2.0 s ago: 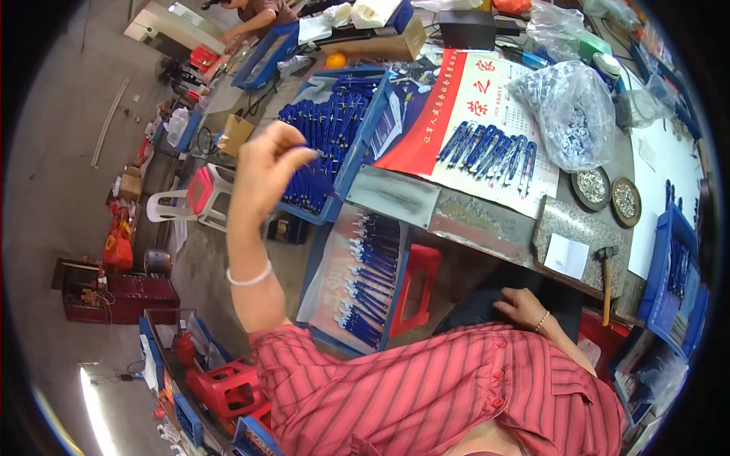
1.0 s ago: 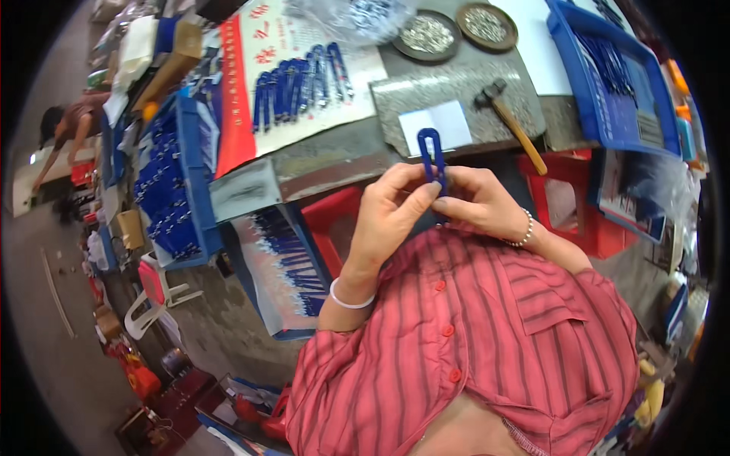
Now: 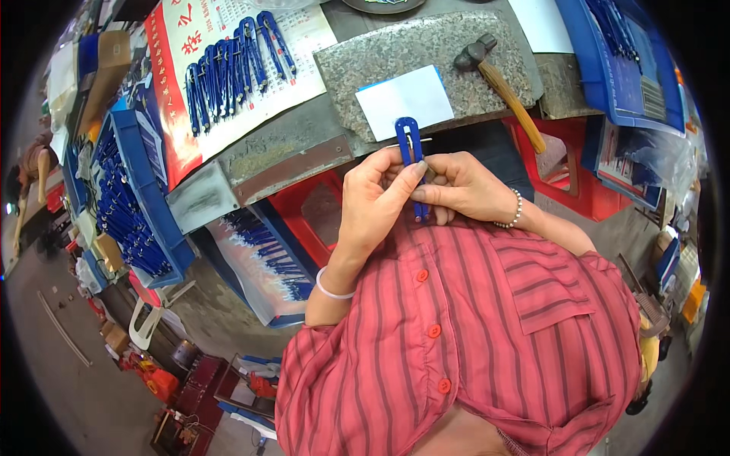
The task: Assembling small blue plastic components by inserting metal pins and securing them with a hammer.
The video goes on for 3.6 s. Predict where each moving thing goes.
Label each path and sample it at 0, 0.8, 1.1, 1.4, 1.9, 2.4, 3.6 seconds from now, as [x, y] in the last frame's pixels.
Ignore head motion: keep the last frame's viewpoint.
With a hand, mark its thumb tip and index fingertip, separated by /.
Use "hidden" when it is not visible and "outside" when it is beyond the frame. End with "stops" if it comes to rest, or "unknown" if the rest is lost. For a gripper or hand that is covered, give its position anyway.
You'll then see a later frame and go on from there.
blue drawing compass: [412, 160] [421, 151] [419, 145] [428, 149] [423, 168] [410, 157] [434, 153]
left hand: [418, 167]/[417, 161] [429, 159]/[426, 150] [425, 155]/[421, 145] [429, 164]/[425, 153] [423, 182]/[424, 173] [413, 165]/[414, 165] [439, 162]/[438, 157]
right hand: [415, 191]/[412, 188] [426, 183]/[423, 181] [422, 176]/[409, 162] [425, 179]/[415, 170] [425, 192]/[433, 187] [419, 180]/[430, 179] [440, 179]/[443, 175]

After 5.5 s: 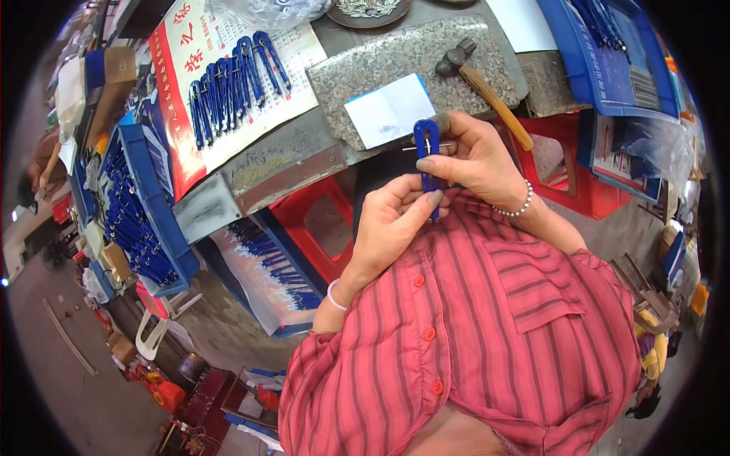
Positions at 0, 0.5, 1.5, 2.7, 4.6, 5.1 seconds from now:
blue drawing compass: [430, 162] [439, 158] [428, 160] [424, 162] [418, 162] [410, 161]
left hand: [436, 196]/[442, 186] [438, 194]/[445, 189] [432, 194]/[439, 189] [429, 194]/[435, 188] [424, 197]/[432, 191] [418, 194]/[423, 185]
right hand: [423, 163]/[421, 139] [426, 149]/[427, 140] [415, 170]/[412, 157] [413, 168]/[408, 150] [409, 157]/[405, 154] [426, 149]/[416, 139]

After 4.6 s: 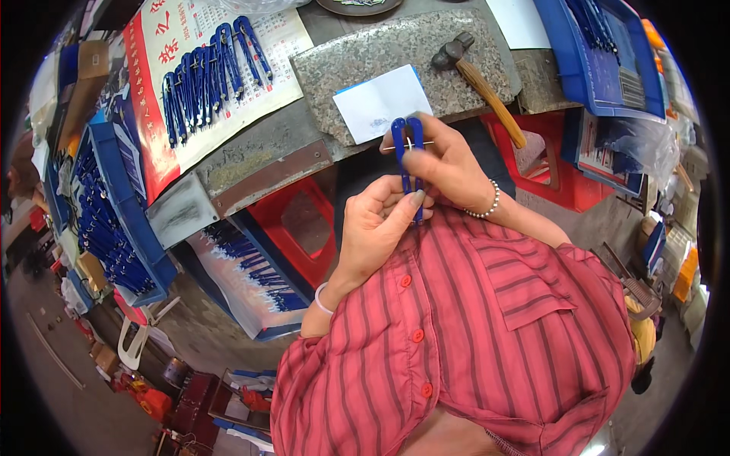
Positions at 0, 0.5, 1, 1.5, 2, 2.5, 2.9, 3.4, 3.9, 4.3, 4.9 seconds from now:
blue drawing compass: [409, 160] [402, 159] [396, 153] [388, 148] [397, 165] [394, 163] [392, 164] [388, 166] [385, 165] [387, 165] [392, 165]
left hand: [416, 196]/[423, 190] [410, 193]/[414, 184] [404, 183]/[410, 175] [397, 173]/[402, 160] [394, 165]/[397, 156] [393, 161]/[397, 161] [393, 163]/[395, 159] [388, 164]/[393, 154] [389, 157]/[394, 158] [391, 157]/[395, 157] [398, 158]/[401, 161]
right hand: [401, 154]/[395, 151] [419, 146]/[408, 135] [421, 143]/[415, 127] [408, 193]/[413, 185] [408, 195]/[406, 185] [408, 192]/[409, 186] [402, 191]/[414, 190] [400, 192]/[405, 188] [396, 190]/[397, 188] [396, 189]/[395, 187] [433, 133]/[429, 146]

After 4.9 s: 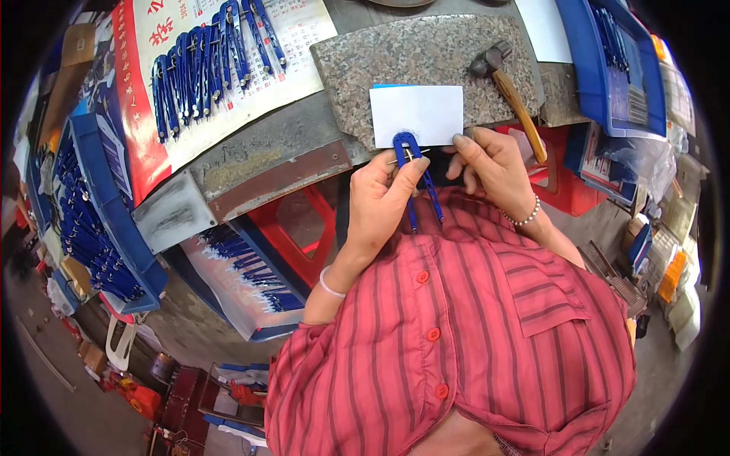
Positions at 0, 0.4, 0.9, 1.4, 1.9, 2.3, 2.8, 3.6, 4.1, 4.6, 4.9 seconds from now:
blue drawing compass: [413, 171] [415, 174] [414, 173] [422, 183] [419, 175] [421, 173] [419, 169] [419, 168] [414, 170] stops
white paper pad with blue edge: [416, 115] [412, 116] [430, 121] [428, 112] [398, 121] [398, 115] stops
left hand: [421, 164]/[421, 166] [424, 167]/[425, 170] [424, 165]/[423, 173] [430, 176]/[429, 177] [427, 168]/[427, 171] [430, 165]/[432, 169] [428, 159]/[429, 165] [426, 158]/[429, 165] [421, 161]/[425, 166] stops
right hand: [457, 140]/[449, 152] [455, 132]/[458, 150] [439, 176]/[440, 184] [457, 142]/[456, 153] [442, 133]/[458, 151] [439, 131]/[455, 147] [450, 131]/[454, 113] [433, 185]/[438, 200] [429, 189]/[442, 201] [426, 190]/[445, 198] [427, 190]/[446, 195]

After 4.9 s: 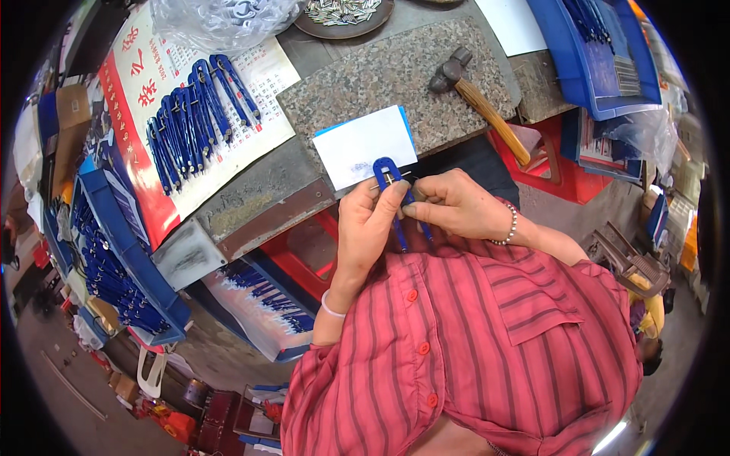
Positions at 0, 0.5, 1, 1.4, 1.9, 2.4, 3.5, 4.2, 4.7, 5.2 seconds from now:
right hand: [410, 212]/[432, 213] [411, 212]/[432, 211] [408, 212]/[433, 216] [410, 211]/[432, 217] [494, 34]/[488, 29] outside [436, 87]/[429, 83] [411, 128]/[408, 140] [400, 165]/[395, 158] [400, 165]/[394, 157]

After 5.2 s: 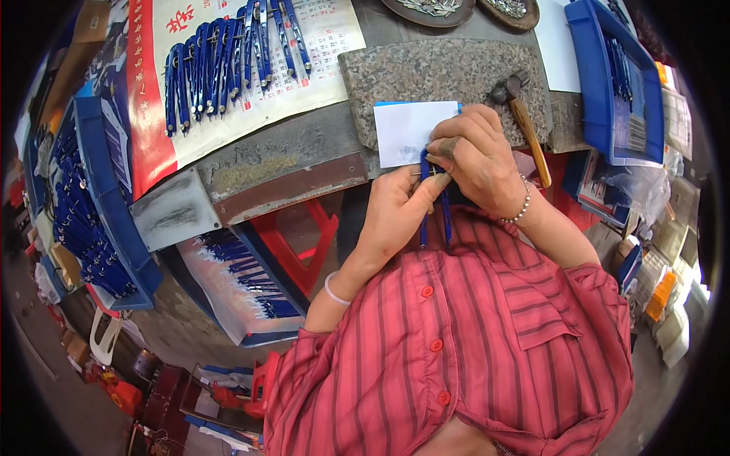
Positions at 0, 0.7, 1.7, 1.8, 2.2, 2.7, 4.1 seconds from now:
blue drawing compass: [431, 189] [431, 189] [431, 185] [430, 185] [433, 183] [431, 186] [442, 208]
wooden-handled hammer: [525, 122] [525, 122] [522, 119] [524, 119] [512, 179] [471, 176] [534, 131]
left hand: [445, 177]/[436, 191] [444, 177]/[435, 191] [443, 175]/[433, 191] [444, 174]/[434, 191] [445, 172]/[437, 186] [443, 171]/[435, 188] [456, 205]/[448, 199]
right hand: [439, 160]/[441, 149] [442, 161]/[442, 148] [542, 160]/[544, 127] [542, 157]/[543, 125] [510, 202]/[512, 163] [489, 212]/[482, 173] [479, 176]/[466, 152]

